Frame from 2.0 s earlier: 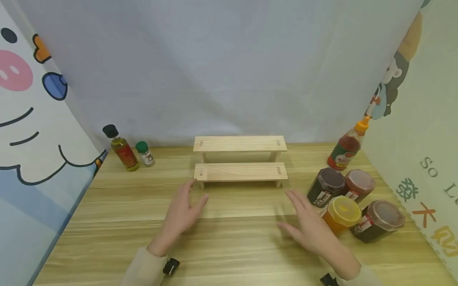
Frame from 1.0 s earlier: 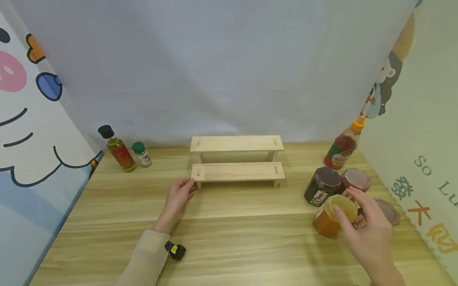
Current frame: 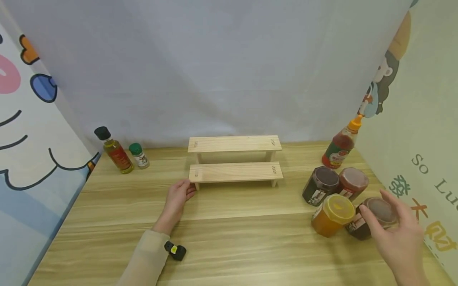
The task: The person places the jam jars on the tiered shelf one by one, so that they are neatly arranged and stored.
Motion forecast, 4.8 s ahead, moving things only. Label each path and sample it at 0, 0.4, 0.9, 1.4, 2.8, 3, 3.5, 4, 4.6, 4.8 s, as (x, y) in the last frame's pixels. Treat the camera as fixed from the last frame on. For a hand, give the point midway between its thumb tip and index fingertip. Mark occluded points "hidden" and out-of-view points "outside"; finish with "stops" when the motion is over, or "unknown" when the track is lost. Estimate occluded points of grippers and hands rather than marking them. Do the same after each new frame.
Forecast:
dark red jam jar: (371, 218) (371, 218) (371, 218) (372, 219) (372, 219) (379, 216) (387, 199) (382, 182) (338, 175) (319, 176)
right hand: (361, 195) (372, 199) (371, 205) (359, 209) (357, 211) (363, 207) (371, 193) (366, 178) (328, 174) (309, 171)

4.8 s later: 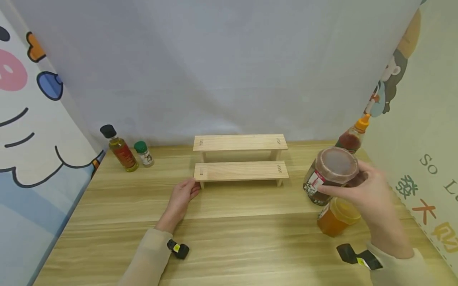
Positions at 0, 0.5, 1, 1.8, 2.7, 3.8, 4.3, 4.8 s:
dark red jam jar: (331, 176) (293, 166) (275, 160) (243, 139) (225, 128) (217, 128) stops
right hand: (317, 171) (281, 162) (263, 156) (234, 137) (217, 126) (219, 128) (236, 147) (257, 167)

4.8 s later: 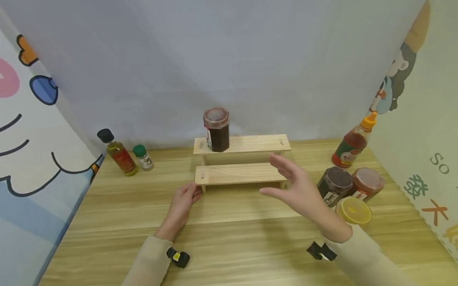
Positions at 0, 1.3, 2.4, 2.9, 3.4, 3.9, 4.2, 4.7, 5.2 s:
orange jam jar with yellow lid: (349, 215) (349, 215) (348, 219) (347, 218) (335, 216) (312, 199) (300, 182) (280, 154) (268, 134)
right hand: (260, 171) (331, 198) (338, 210) (334, 217) (321, 214) (299, 198) (288, 182) (270, 155) (258, 135)

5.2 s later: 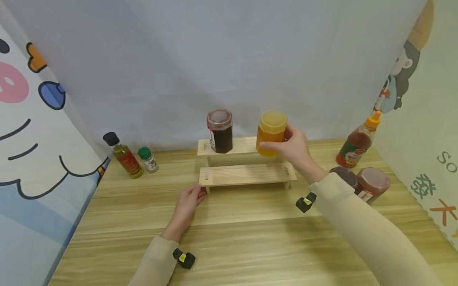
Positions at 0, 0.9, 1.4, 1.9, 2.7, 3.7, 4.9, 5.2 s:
right hand: (261, 136) (259, 131) (267, 123) (280, 136) (309, 151) (368, 160) (357, 184) (353, 186)

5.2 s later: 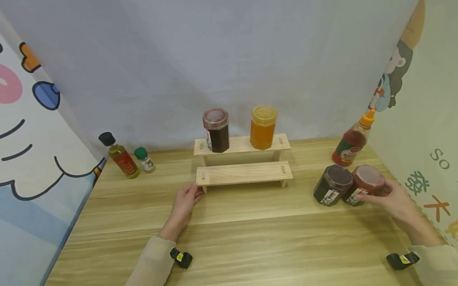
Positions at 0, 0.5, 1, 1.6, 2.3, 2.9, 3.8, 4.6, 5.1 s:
bright red jam jar: (363, 185) (364, 186) (365, 185) (380, 167) (366, 147) (319, 153) (267, 163) (238, 163) (227, 162)
right hand: (348, 183) (350, 182) (351, 179) (365, 162) (351, 145) (310, 151) (261, 159) (233, 158) (223, 158)

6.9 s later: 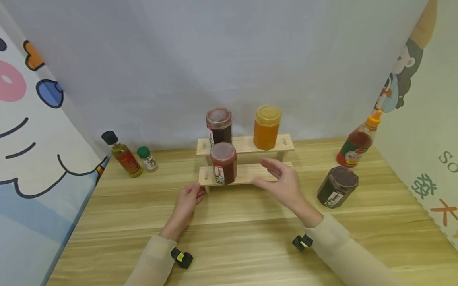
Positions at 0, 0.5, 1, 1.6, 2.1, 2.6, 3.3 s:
right hand: (252, 168) (273, 165) (305, 166) (328, 169) (339, 173) (331, 183) (327, 187)

